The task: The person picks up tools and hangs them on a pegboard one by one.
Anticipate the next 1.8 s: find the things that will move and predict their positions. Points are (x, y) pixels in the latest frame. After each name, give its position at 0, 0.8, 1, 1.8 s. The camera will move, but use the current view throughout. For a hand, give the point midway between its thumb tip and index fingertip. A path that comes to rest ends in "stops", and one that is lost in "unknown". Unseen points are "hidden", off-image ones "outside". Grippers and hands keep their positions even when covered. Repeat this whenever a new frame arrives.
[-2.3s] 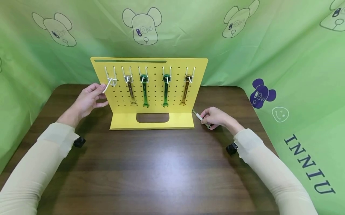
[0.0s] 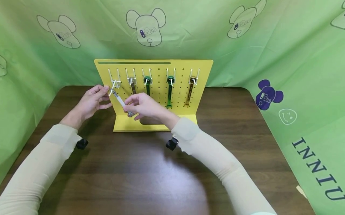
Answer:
silver wrench with white label: (122, 103) (119, 94) (118, 94) (119, 92)
right hand: (132, 108) (129, 102) (129, 106) (153, 113)

